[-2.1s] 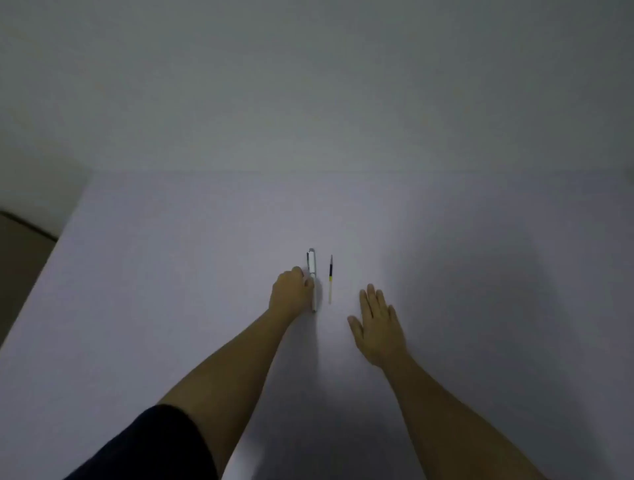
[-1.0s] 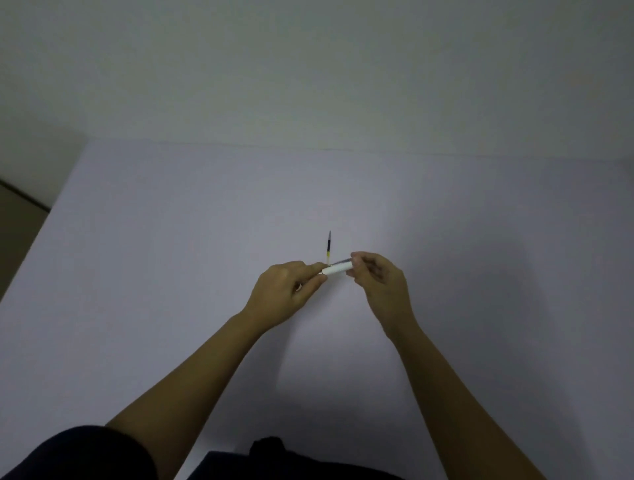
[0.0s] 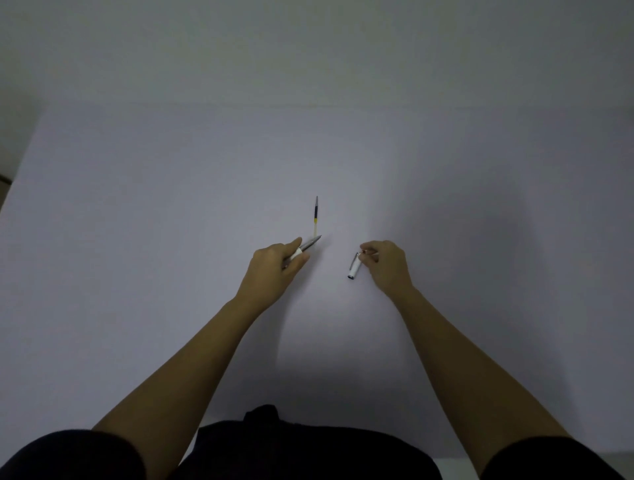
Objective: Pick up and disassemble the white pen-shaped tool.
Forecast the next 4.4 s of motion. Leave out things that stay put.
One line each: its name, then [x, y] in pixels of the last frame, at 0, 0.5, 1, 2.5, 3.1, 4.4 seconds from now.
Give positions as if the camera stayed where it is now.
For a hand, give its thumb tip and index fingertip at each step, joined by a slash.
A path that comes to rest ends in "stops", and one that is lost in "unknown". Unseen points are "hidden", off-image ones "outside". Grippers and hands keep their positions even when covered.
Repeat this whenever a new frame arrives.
white pen barrel: [290, 259] [308, 257] [314, 262] [311, 252] [314, 250] [320, 254]
grey pen tip section: [310, 243] [335, 251] [342, 254] [341, 255] [349, 253] [357, 229]
left hand: [305, 251]/[298, 234] [312, 257]/[320, 248] [317, 258]/[314, 272] [314, 254]/[312, 255] [318, 255]/[318, 253] [328, 258]/[332, 250]
right hand: [362, 256]/[363, 248] [353, 231]/[342, 235] [340, 256]/[338, 252] [337, 246]/[338, 239] [342, 250]/[345, 244] [345, 227]/[342, 219]

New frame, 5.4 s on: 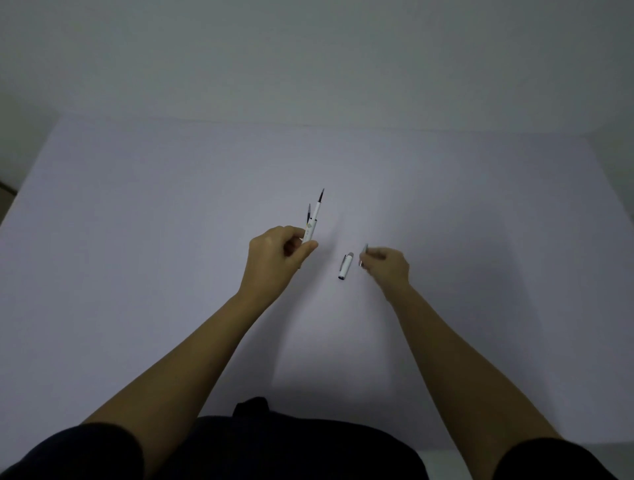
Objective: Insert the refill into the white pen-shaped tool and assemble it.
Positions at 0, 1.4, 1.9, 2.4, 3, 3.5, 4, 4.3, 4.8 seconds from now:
white pen barrel: [308, 236] [293, 232] [291, 227] [279, 207] [277, 206] [280, 224] [290, 232] [292, 230] [293, 223]
white refill with dark tip: [317, 210] [297, 210] [312, 190] [320, 222] stops
black and yellow refill: [308, 220] [308, 220] [308, 220] [308, 220] [307, 219] [309, 187] [319, 185] [326, 182] [310, 197]
left hand: [313, 241]/[307, 240] [299, 235]/[292, 238] [297, 231]/[289, 235] [284, 210]/[277, 214] [282, 208]/[276, 214] [284, 228]/[279, 224] [294, 235]/[288, 228] [296, 233]/[291, 225] [294, 229]/[291, 218]
right hand: [361, 257]/[362, 257] [300, 197]/[303, 191] [325, 171]/[322, 176] [322, 202]/[325, 210] [311, 213]/[314, 209] [312, 180]/[314, 174] [326, 172]/[327, 163] [331, 168]/[332, 160] [316, 172]/[314, 169]

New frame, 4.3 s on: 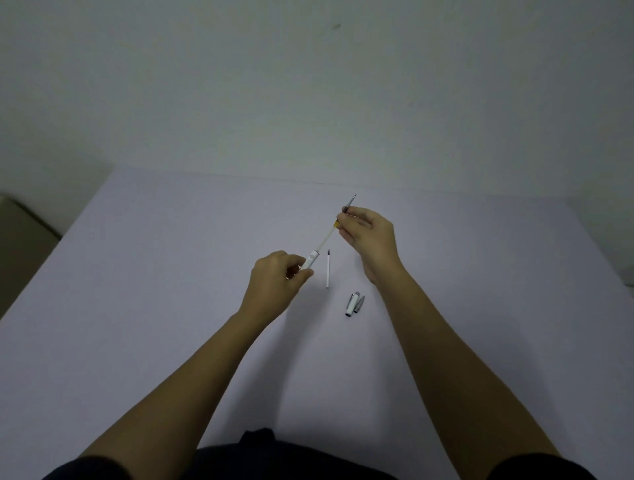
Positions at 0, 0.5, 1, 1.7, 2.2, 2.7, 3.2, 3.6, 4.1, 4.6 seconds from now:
white pen barrel: [307, 264] [308, 258] [311, 257] [310, 248] [312, 257] [314, 264] [314, 262] [313, 256] stops
grey pen tip section: [360, 304] [360, 304] [360, 304] [358, 304] [362, 272] [358, 229] [349, 234] [342, 245] [343, 244] [338, 248]
black and yellow refill: [337, 225] [324, 235] [325, 237] [323, 227] [326, 238] [333, 248] [333, 247] hidden hidden hidden
left hand: [310, 266]/[306, 261] [309, 263]/[307, 255] [310, 262]/[307, 262] [309, 254]/[308, 254] [311, 263]/[309, 262] [312, 269]/[310, 270] [312, 267]/[312, 266] [307, 261]/[314, 256] [305, 257]/[310, 246] [301, 259]/[304, 245]
right hand: [340, 217]/[341, 211] [329, 219]/[327, 217] [328, 224]/[322, 231] [360, 295]/[367, 296] [367, 266]/[369, 265] [368, 226]/[367, 221] [357, 227]/[358, 221] [349, 247]/[350, 242] [347, 244]/[344, 243] [344, 244]/[341, 249]

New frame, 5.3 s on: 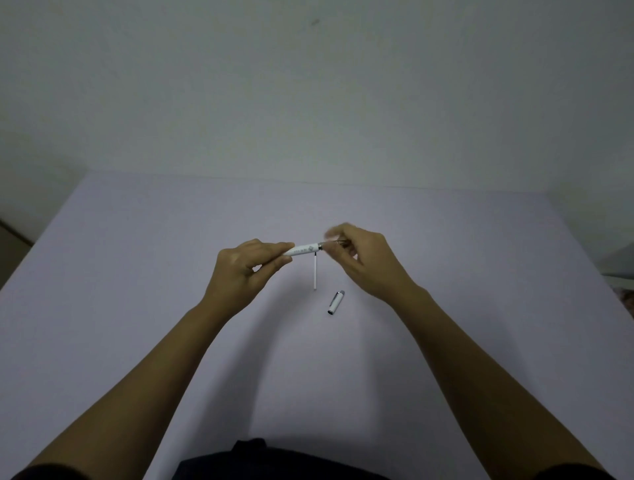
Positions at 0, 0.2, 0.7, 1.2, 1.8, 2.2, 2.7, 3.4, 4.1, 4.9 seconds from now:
white pen cap with clip: [336, 303] [336, 303] [336, 303] [336, 303] [336, 303] [336, 303] [336, 303] [335, 301] [337, 232] [313, 238]
grey pen tip section: [328, 244] [326, 243] [328, 240] [326, 245] [327, 242] [326, 241] [326, 245] [322, 241] [313, 246] hidden
left hand: [287, 256]/[289, 242] [285, 255]/[288, 240] [285, 254]/[288, 240] [287, 255]/[290, 241] [286, 254]/[290, 240] [286, 252]/[290, 239] [289, 255]/[292, 242] [285, 256]/[287, 246] [279, 264]/[282, 254] [288, 266]/[286, 266]
right hand: [328, 240]/[325, 239] [331, 241]/[327, 240] [324, 243]/[324, 239] [326, 241]/[326, 244] [327, 240]/[330, 243] [327, 239]/[328, 239] [327, 239]/[330, 249] [337, 293]/[346, 292] [348, 228]/[348, 227] [320, 227]/[319, 230]

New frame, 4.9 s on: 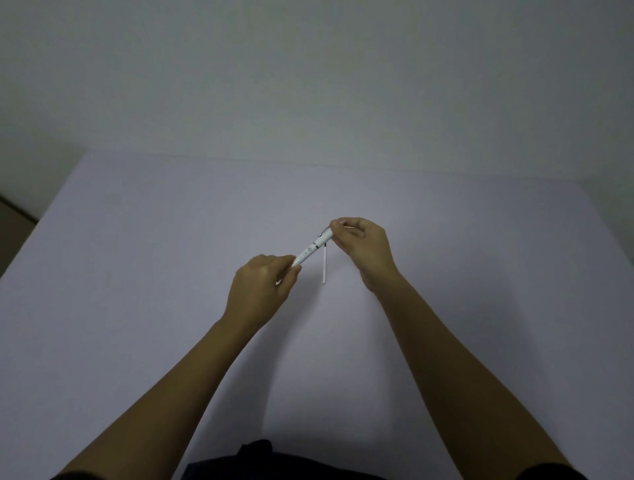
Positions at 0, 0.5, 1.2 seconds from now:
white pen cap with clip: [324, 238] [306, 241] [303, 241]
left hand: [295, 265]/[293, 263] [300, 268]/[296, 283] [309, 271]/[300, 277]
right hand: [331, 222]/[331, 225] [343, 272]/[349, 259] [342, 287]/[350, 266]

